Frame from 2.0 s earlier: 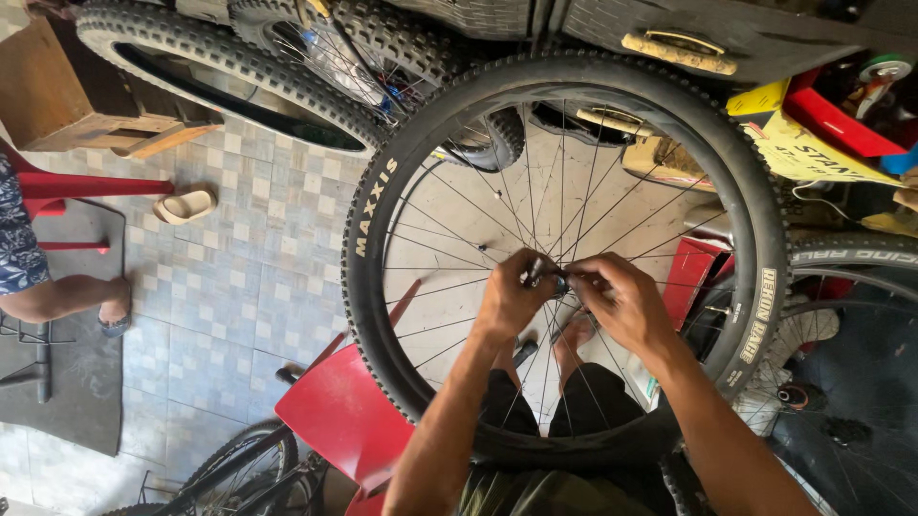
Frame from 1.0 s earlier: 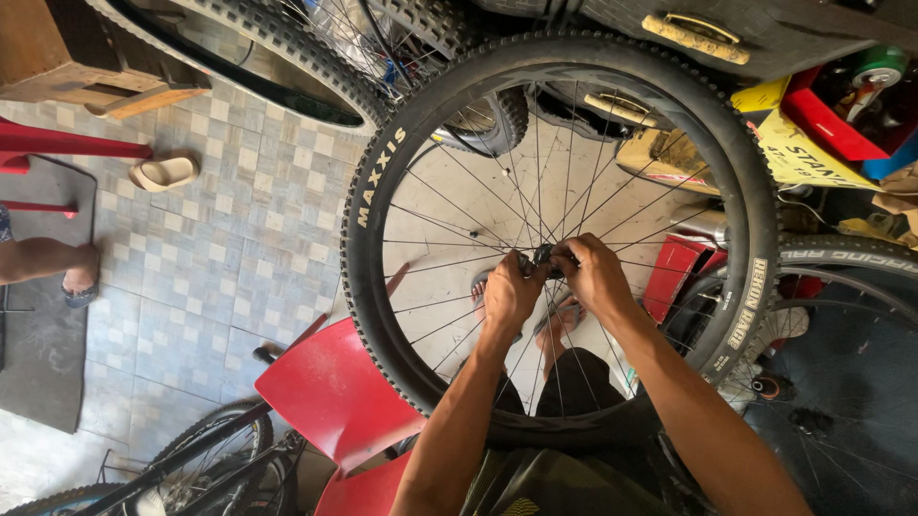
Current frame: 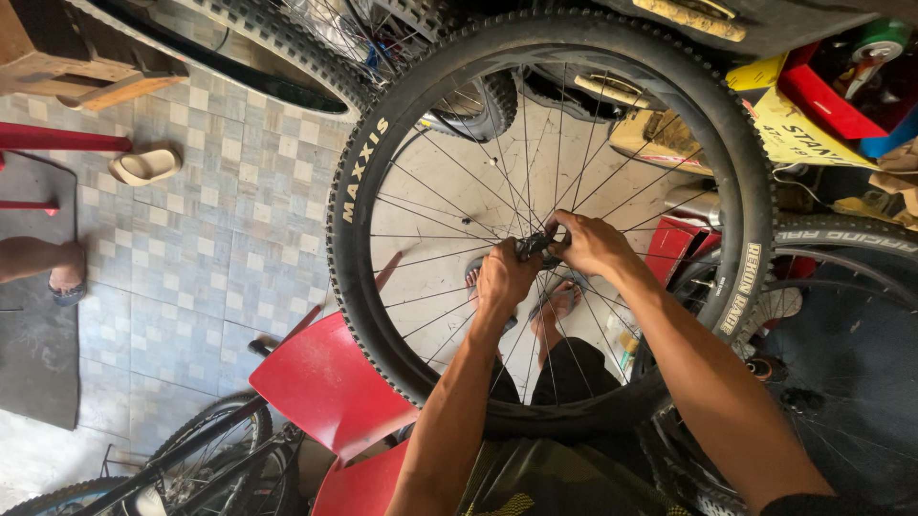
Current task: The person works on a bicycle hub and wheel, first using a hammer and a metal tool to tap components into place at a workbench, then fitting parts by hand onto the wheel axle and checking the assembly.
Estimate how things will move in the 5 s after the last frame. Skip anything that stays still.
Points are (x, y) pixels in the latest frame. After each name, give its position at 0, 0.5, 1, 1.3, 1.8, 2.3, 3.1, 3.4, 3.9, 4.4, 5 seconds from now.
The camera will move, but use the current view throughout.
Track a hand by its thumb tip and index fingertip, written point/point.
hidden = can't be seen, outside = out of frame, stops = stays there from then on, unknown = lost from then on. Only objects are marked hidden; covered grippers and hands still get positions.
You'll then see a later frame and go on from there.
dark metal axle piece: (532, 245) (535, 248) (517, 260) (530, 276) outside hidden hidden hidden hidden hidden hidden
black hub end cap: hidden hidden hidden hidden hidden hidden hidden hidden (492, 36) (612, 166) (645, 268)
thin black seal ring: hidden hidden hidden hidden hidden hidden hidden hidden hidden outside (626, 237)
left hand: (539, 256)/(521, 260) (547, 257)/(524, 259) (522, 272)/(515, 258) (531, 292)/(521, 262) (357, 313)/(384, 308) (339, 327)/(319, 316) (417, 274)/(392, 252) (358, 177)/(348, 153) outside outside (600, 268)/(608, 233)
right hand: (551, 251)/(554, 233) (553, 261)/(545, 234) (554, 274)/(557, 242) (529, 278)/(536, 260) outside unknown

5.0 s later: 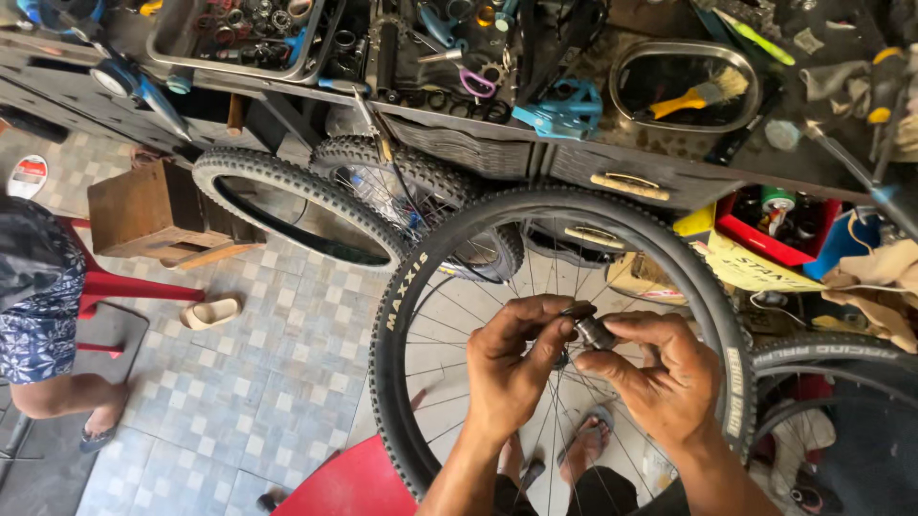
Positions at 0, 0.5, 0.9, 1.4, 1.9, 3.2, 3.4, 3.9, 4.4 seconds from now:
black hub end cap: (594, 333) (611, 400) (614, 427) (618, 429) (615, 431) (606, 421) (606, 417) (616, 423) (615, 427)
thin black seal ring: (577, 310) (604, 381) (600, 405) hidden hidden (605, 427) hidden hidden hidden
left hand: (565, 326)/(567, 307) (588, 403)/(587, 386) (593, 431)/(588, 417) (614, 477)/(594, 425) (617, 471)/(602, 425) (577, 419)/(579, 397) (577, 415)/(580, 393) (617, 470)/(604, 413) (630, 484)/(613, 433)
right hand: (584, 361)/(615, 324) (609, 423)/(635, 390) (610, 446)/(637, 407) (611, 451)/(642, 417) (608, 452)/(632, 423) (596, 433)/(639, 411) (598, 435)/(637, 413) (609, 448)/(635, 415) (615, 448)/(634, 426)

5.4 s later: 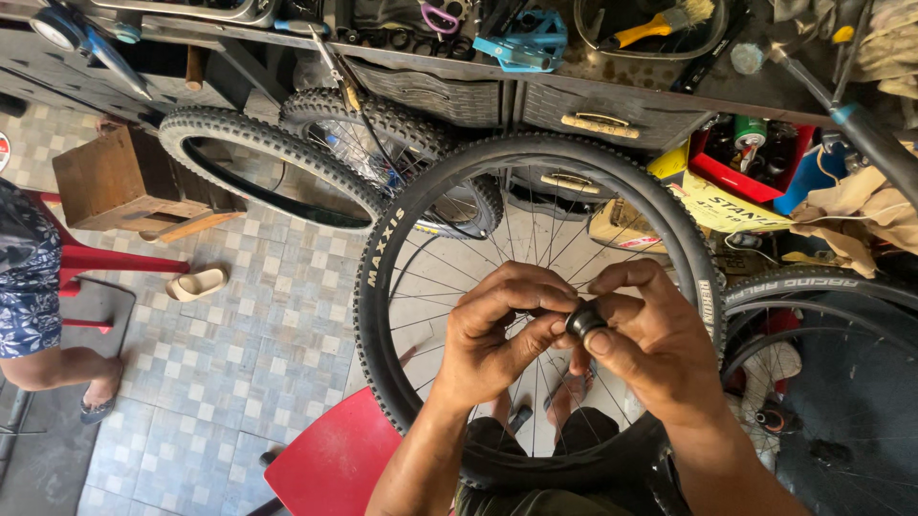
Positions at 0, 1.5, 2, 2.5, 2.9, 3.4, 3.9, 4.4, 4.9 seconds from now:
black hub end cap: (585, 322) (590, 317) (582, 303) (581, 292) (561, 280) (564, 289) (566, 299) (575, 297) (575, 296)
left hand: (564, 325)/(561, 302) (590, 362)/(563, 322) (585, 344)/(558, 302) (584, 329)/(558, 288) (558, 310)/(541, 279) (542, 296)/(540, 279) (574, 343)/(557, 293) (586, 349)/(567, 302) (586, 337)/(566, 305)
right hand: (600, 337)/(595, 292) (585, 324)/(613, 304) (584, 307)/(606, 288) (583, 295)/(603, 280) (564, 298)/(581, 262) (560, 313)/(590, 279) (564, 326)/(584, 289) (575, 311)/(591, 294) (583, 310)/(593, 296)

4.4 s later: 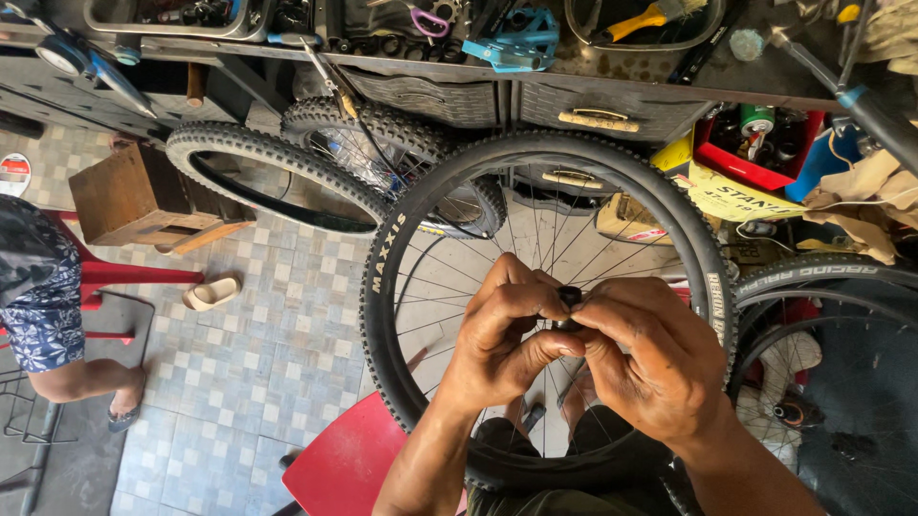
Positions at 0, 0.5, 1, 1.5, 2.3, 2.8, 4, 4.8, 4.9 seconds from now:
black hub end cap: (568, 304) (570, 302) (575, 315) (582, 304) (560, 291) (577, 315) (584, 361) (581, 339) (586, 343)
thin black seal ring: hidden hidden hidden hidden (557, 289) (574, 319) hidden (577, 342) (581, 346)
left hand: (581, 356)/(561, 309) (583, 343)/(561, 311) (573, 347)/(558, 304) (587, 348)/(578, 317) (536, 295)/(530, 291) (561, 332)/(546, 304) (585, 378)/(590, 332) (556, 369)/(587, 300) (556, 370)/(584, 305)
right hand: (569, 317)/(583, 301) (579, 316)/(586, 302) (565, 343)/(598, 306) (578, 325)/(598, 306) (553, 340)/(574, 270) (566, 346)/(576, 291) (599, 371)/(604, 341) (571, 383)/(601, 322) (571, 382)/(602, 324)

